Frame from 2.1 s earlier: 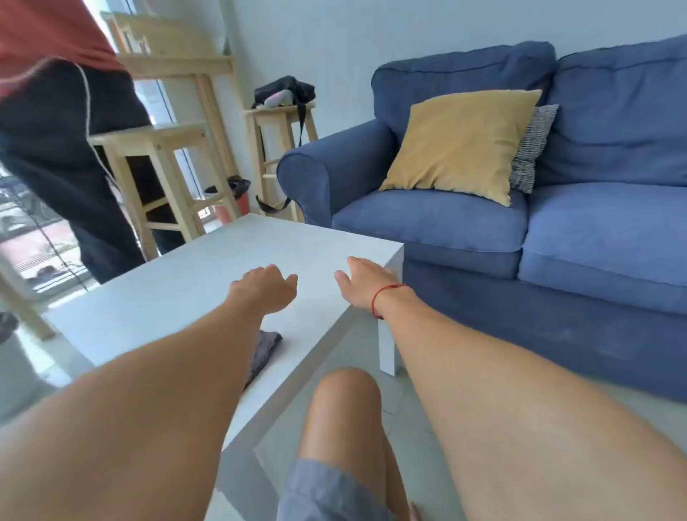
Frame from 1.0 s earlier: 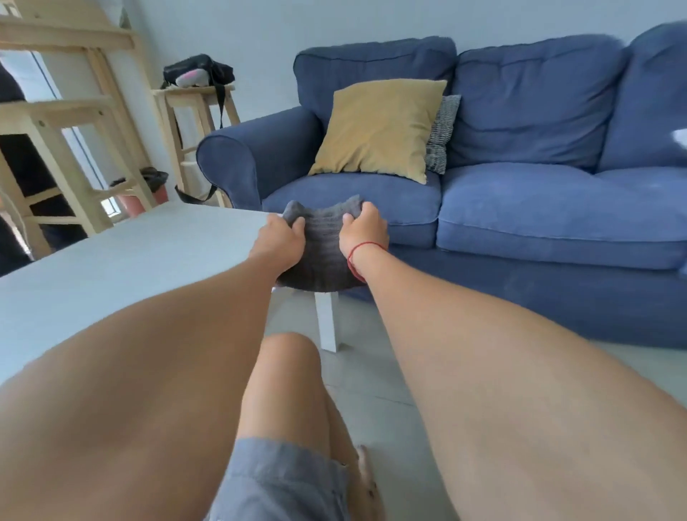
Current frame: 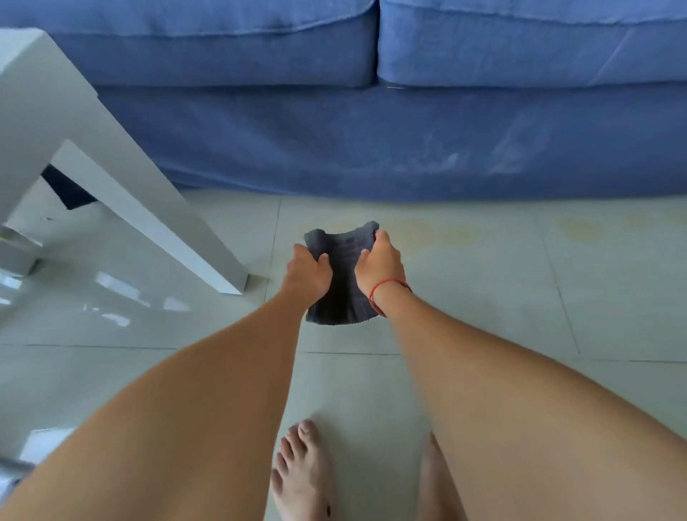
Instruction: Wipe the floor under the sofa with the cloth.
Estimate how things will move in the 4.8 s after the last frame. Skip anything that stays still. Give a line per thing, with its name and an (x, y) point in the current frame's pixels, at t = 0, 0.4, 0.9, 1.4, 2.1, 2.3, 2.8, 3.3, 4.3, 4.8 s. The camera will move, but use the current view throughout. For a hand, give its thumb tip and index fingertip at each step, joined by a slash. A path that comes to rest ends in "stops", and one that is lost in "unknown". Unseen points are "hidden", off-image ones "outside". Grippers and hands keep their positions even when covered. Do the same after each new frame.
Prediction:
dark gray cloth: (342, 276) (353, 283) (366, 252) (348, 278) (327, 241) (341, 275) (331, 239) (347, 272) (412, 284) (405, 243)
left hand: (323, 255)/(310, 256) (303, 262)/(287, 254) (291, 260)/(274, 240) (287, 259)/(274, 239) (283, 263)/(270, 242) (282, 262)/(269, 241) (284, 262)/(270, 241) (282, 261)/(269, 240) (340, 246)/(331, 227) (340, 248)/(333, 228)
right hand: (368, 250)/(370, 241) (332, 273)/(347, 244) (339, 245)/(347, 226) (325, 279)/(324, 261) (301, 246)/(297, 229) (317, 280)/(311, 263) (306, 236)/(306, 220) (323, 275)/(318, 259) (394, 277)/(393, 263) (381, 236)/(385, 220)

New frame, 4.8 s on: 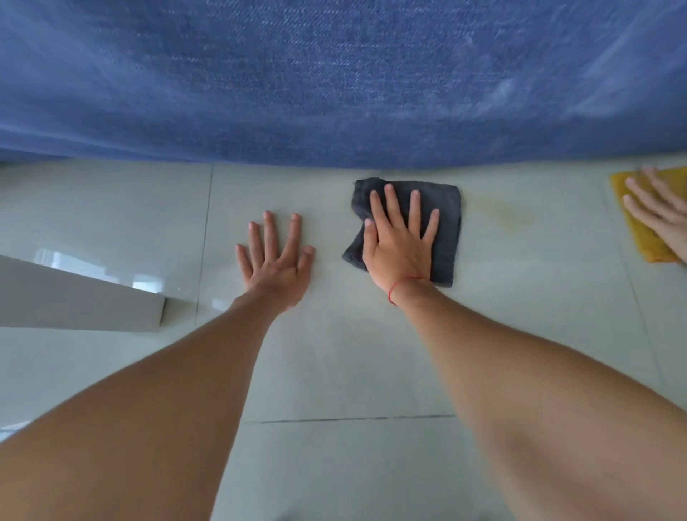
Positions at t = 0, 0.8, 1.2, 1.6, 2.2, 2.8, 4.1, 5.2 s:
dark gray cloth: (406, 231) (425, 222) (388, 271) (545, 288) (449, 228) (497, 251) (355, 230) (296, 274)
left hand: (309, 247)/(296, 214) (307, 247)/(297, 214) (303, 238)/(295, 206) (378, 245)/(364, 210) (364, 240)/(355, 204) (284, 255)/(277, 220) (232, 258)/(222, 227) (219, 280)/(203, 247)
right hand: (371, 225)/(376, 196) (388, 211)/(393, 184) (354, 277)/(349, 250) (516, 272)/(523, 244) (411, 227)/(410, 199) (461, 235)/(471, 209) (313, 233)/(317, 203) (257, 296)/(249, 267)

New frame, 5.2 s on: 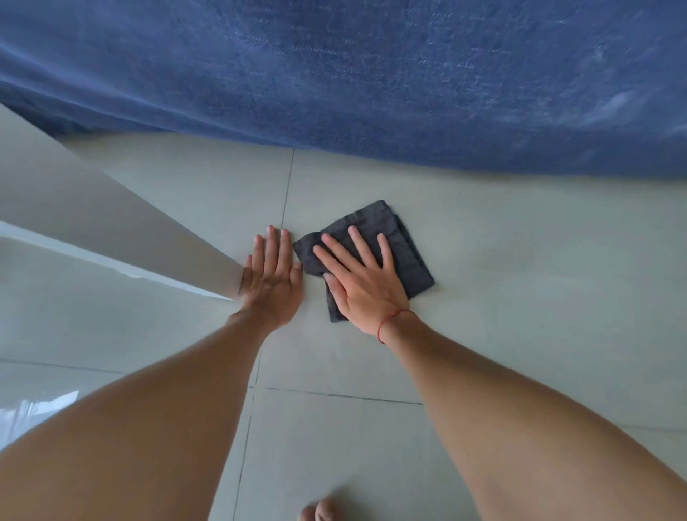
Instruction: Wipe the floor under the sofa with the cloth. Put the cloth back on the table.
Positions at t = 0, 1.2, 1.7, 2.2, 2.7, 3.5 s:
dark gray cloth: (366, 262) (579, 280) (448, 271) (443, 272) (451, 347) hidden
left hand: (293, 260)/(280, 227) (387, 253)/(374, 216) (385, 253)/(369, 223) (432, 265)/(407, 259) (442, 339)/(411, 321) unknown
right hand: (330, 278)/(321, 250) (550, 259)/(561, 238) (413, 266)/(414, 237) (461, 265)/(483, 266) (484, 334)/(499, 327) unknown

